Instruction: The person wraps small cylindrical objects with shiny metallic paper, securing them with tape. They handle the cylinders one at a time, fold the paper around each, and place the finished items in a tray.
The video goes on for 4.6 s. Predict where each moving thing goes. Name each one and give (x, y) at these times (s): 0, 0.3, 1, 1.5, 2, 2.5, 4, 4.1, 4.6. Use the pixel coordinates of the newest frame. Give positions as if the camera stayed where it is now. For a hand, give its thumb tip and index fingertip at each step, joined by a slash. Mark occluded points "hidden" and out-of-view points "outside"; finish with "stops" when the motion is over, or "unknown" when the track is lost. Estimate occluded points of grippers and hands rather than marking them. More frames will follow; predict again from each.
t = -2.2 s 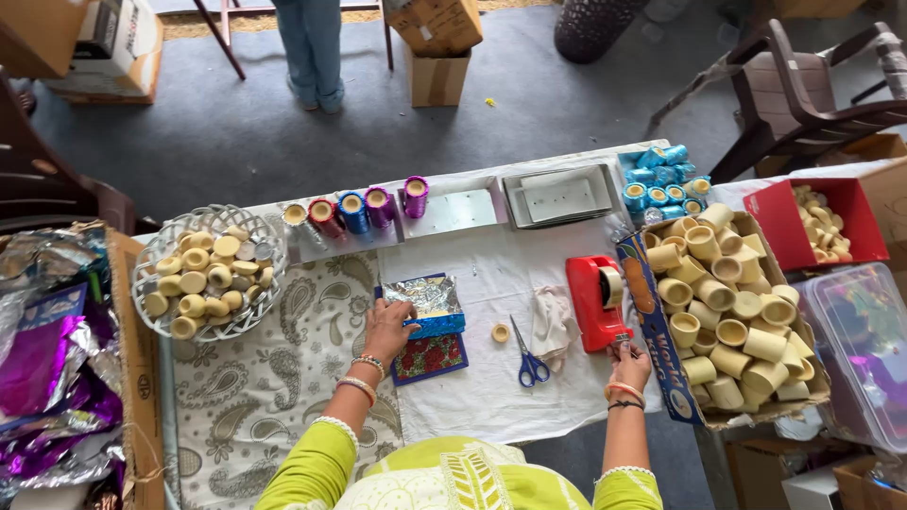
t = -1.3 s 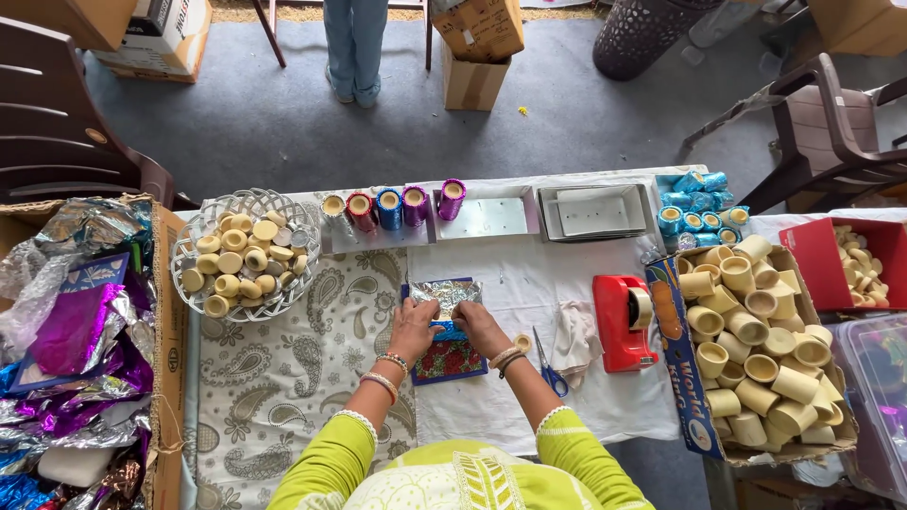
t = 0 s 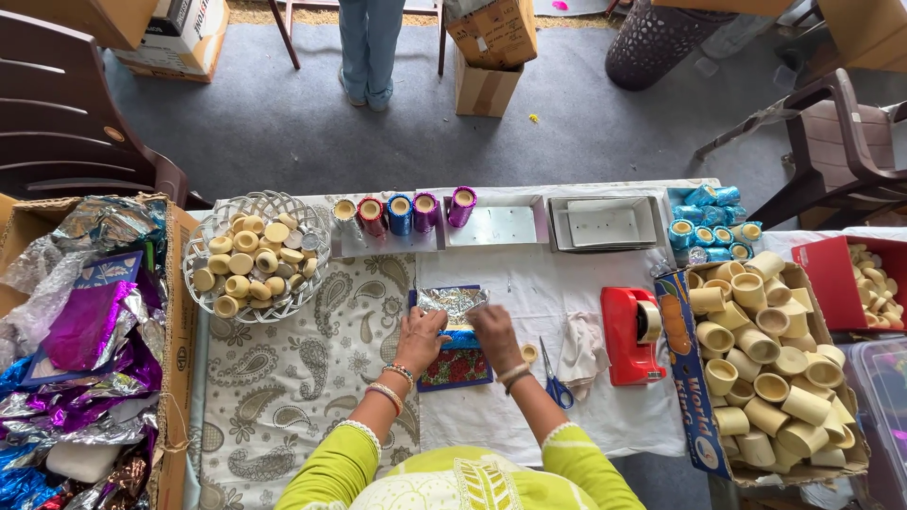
left hand: (449, 339)/(442, 327) (447, 329)/(439, 322) (434, 312)/(435, 308) (426, 336)/(435, 337) stops
right hand: (469, 321)/(467, 313) (464, 348)/(451, 329) (468, 341)/(454, 324) (463, 345)/(456, 308) (469, 340)/(469, 330) (482, 315)/(476, 299) (472, 340)/(459, 331) (473, 342)/(460, 333) (473, 348)/(459, 334)

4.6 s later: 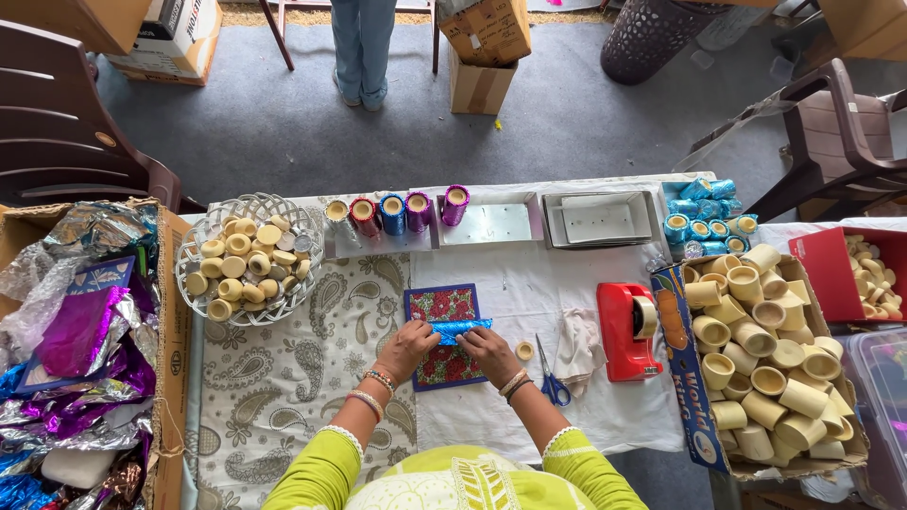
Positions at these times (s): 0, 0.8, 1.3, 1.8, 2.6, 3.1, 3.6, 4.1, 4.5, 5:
left hand: (424, 344)/(430, 342) (426, 356)/(433, 343) (440, 350)/(449, 327) stops
right hand: (472, 349)/(457, 335) (470, 346)/(458, 335) (478, 347)/(459, 327) (501, 349)/(490, 331) (513, 308)/(493, 291) (508, 314)/(495, 300) (555, 337)/(554, 329) (670, 363)/(670, 353) (649, 352)/(655, 353) (659, 363)/(660, 361)

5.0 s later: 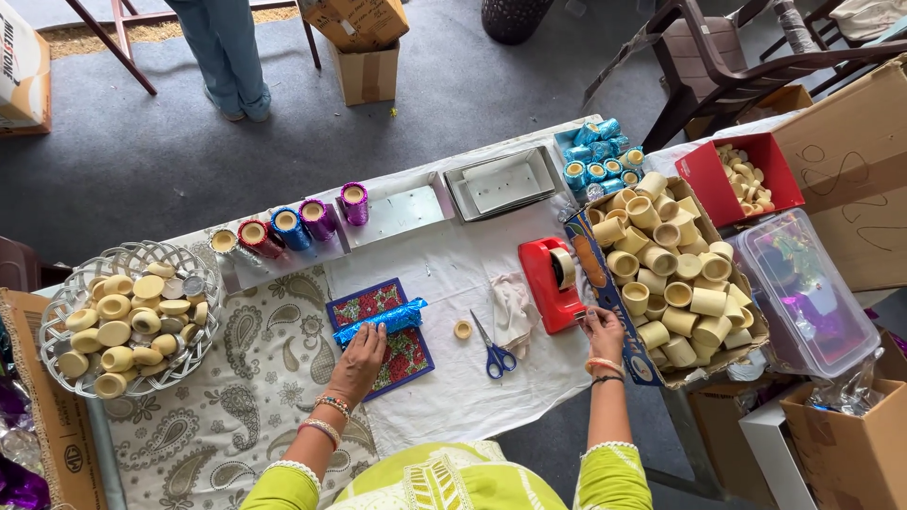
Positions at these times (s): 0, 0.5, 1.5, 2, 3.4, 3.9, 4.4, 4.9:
left hand: (368, 348)/(380, 322) (367, 348)/(380, 322) (378, 348)/(387, 324) (378, 350)/(385, 324) (389, 333)/(388, 311) (401, 328)/(381, 304) (378, 328)/(375, 308) (377, 320)/(371, 311)
right hand: (590, 310)/(591, 308) (584, 322)/(586, 321) (516, 347)/(517, 345) (401, 318)/(402, 320) (430, 329)/(444, 319) (407, 325)/(420, 298) (399, 325)/(400, 310) (389, 323)/(392, 305)

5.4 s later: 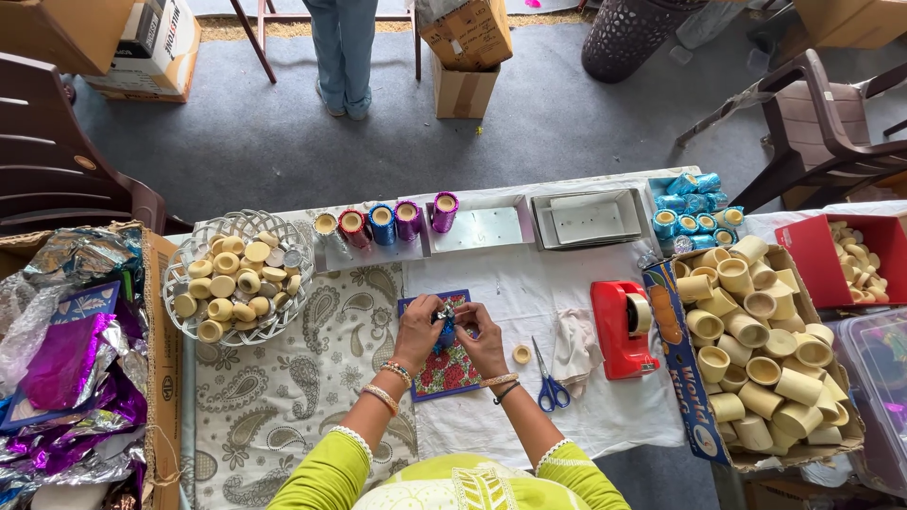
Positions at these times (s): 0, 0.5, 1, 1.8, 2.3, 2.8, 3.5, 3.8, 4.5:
left hand: (440, 321)/(439, 307) (438, 316)/(438, 299) (438, 318)/(437, 303) (445, 335)/(446, 320) stops
right hand: (455, 326)/(459, 310) (451, 318)/(445, 295) (447, 318)/(450, 309) (453, 326)/(455, 320) (456, 329)/(450, 319) (454, 327)/(450, 317) (456, 327)/(455, 317) (460, 319)/(453, 312) (455, 331)/(453, 325)

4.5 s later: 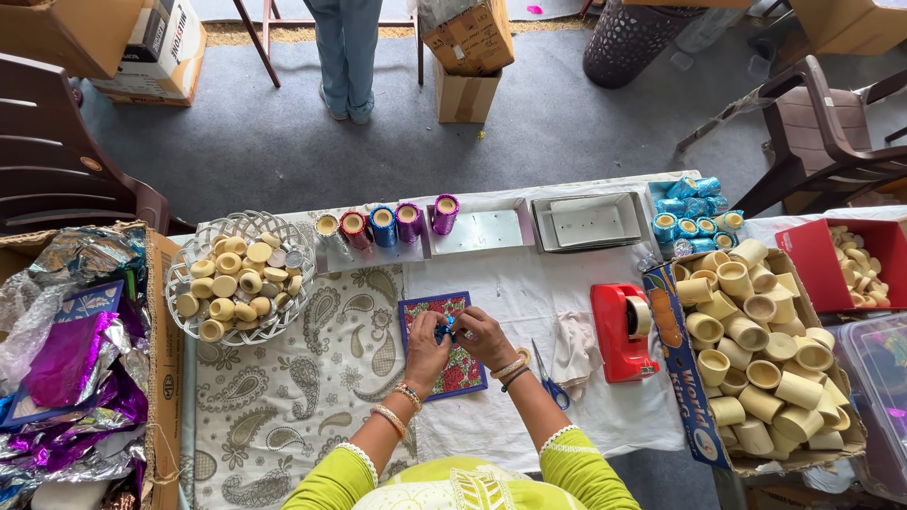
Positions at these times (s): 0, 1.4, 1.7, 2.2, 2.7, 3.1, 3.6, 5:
left hand: (448, 336)/(443, 322) (449, 347)/(447, 328) (440, 354)/(452, 335) stops
right hand: (456, 333)/(454, 327) (462, 349)/(449, 330) (462, 348)/(454, 329) (459, 345)/(449, 326) (458, 344)/(448, 324) (472, 345)/(469, 324) (647, 350)/(650, 348) (648, 369)/(647, 369)

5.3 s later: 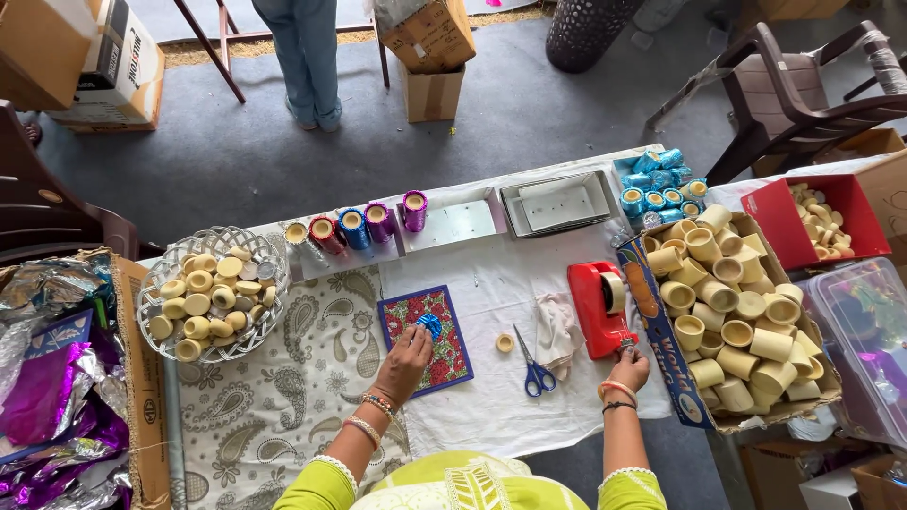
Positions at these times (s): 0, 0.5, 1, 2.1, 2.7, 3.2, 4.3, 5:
left hand: (418, 349)/(426, 330) (419, 347)/(426, 329) (418, 348)/(424, 330) (415, 351)/(419, 331) (431, 347)/(430, 307) (412, 331)/(409, 307) (426, 334)/(428, 301) (422, 340)/(428, 302)
right hand: (631, 344)/(628, 346) (616, 367)/(611, 366) (462, 327)/(463, 325) (427, 326)/(439, 312) (430, 323)/(438, 314) (444, 331)/(455, 304) (441, 330)/(426, 312) (435, 330)/(430, 319)

